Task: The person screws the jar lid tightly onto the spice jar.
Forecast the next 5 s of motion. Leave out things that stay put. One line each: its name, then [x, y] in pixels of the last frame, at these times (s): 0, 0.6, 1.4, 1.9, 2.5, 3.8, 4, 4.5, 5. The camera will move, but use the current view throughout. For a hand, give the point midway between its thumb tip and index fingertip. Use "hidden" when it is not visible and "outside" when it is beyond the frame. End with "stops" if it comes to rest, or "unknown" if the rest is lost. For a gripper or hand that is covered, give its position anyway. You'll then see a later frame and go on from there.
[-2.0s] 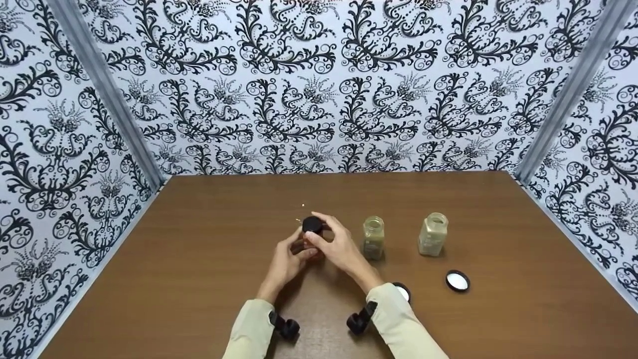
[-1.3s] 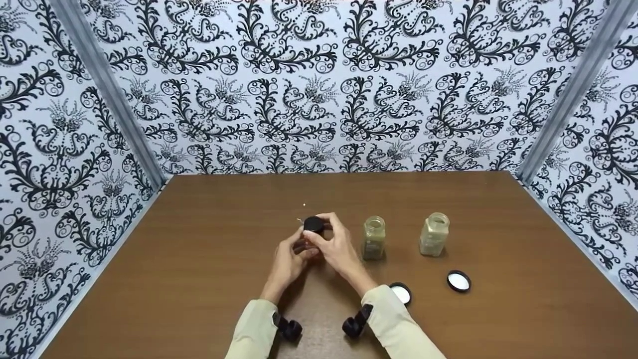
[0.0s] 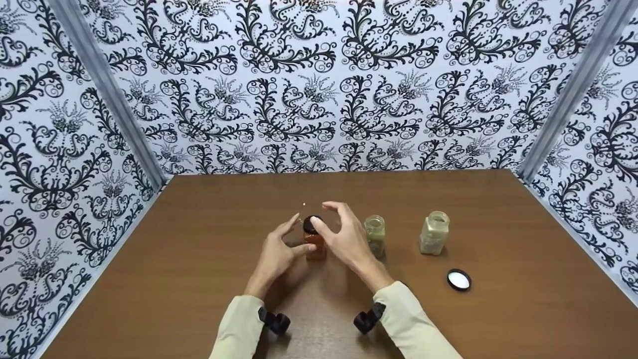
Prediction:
black jar lid: [400, 292] [400, 292] [400, 292] [400, 292] [400, 292] [397, 293] [396, 292] [392, 277] [383, 251]
left hand: [310, 231] [315, 224] [339, 219] [362, 230] [370, 235] [379, 233] stops
right hand: [319, 214] [345, 203] [378, 213] [388, 240] [393, 273] [395, 303] [396, 305] [384, 282] [378, 257]

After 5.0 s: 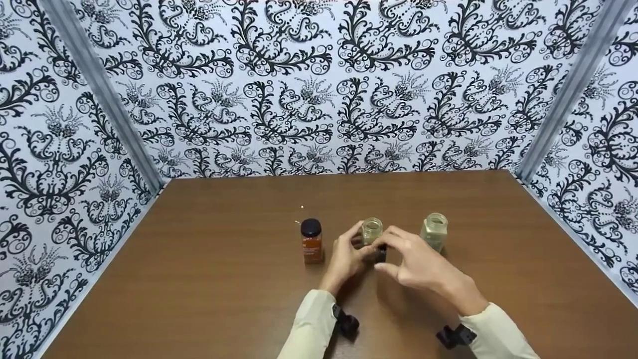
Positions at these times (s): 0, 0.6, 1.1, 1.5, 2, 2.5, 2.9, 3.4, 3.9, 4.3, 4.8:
black jar lid: [381, 253] [373, 227] [374, 218] [372, 222] stops
right hand: [376, 259] [369, 230] [373, 223] [372, 229] [372, 229] [371, 232] [370, 226] stops

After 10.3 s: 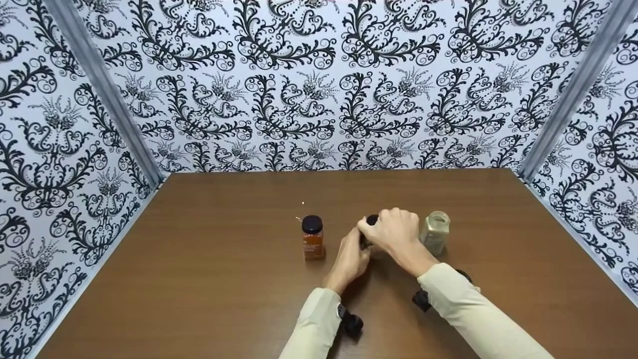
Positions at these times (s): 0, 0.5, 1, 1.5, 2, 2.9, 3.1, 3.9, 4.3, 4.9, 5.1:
left hand: [372, 236] [381, 238] [377, 240] [377, 239] [384, 243] [382, 239] stops

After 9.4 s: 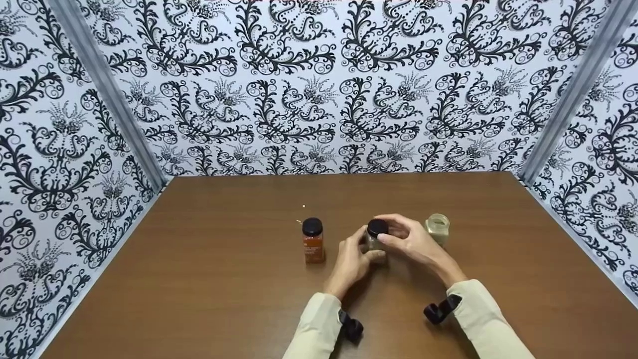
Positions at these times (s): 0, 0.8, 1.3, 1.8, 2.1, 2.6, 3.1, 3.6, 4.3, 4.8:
left hand: [384, 243] [384, 242] [383, 241] [384, 244] [377, 236] [385, 223] [419, 231] [428, 241] [436, 235] [438, 235]
right hand: [379, 231] [378, 230] [374, 231] [374, 230] [377, 227] [411, 219] [451, 253] [450, 280] [450, 292] [451, 290]

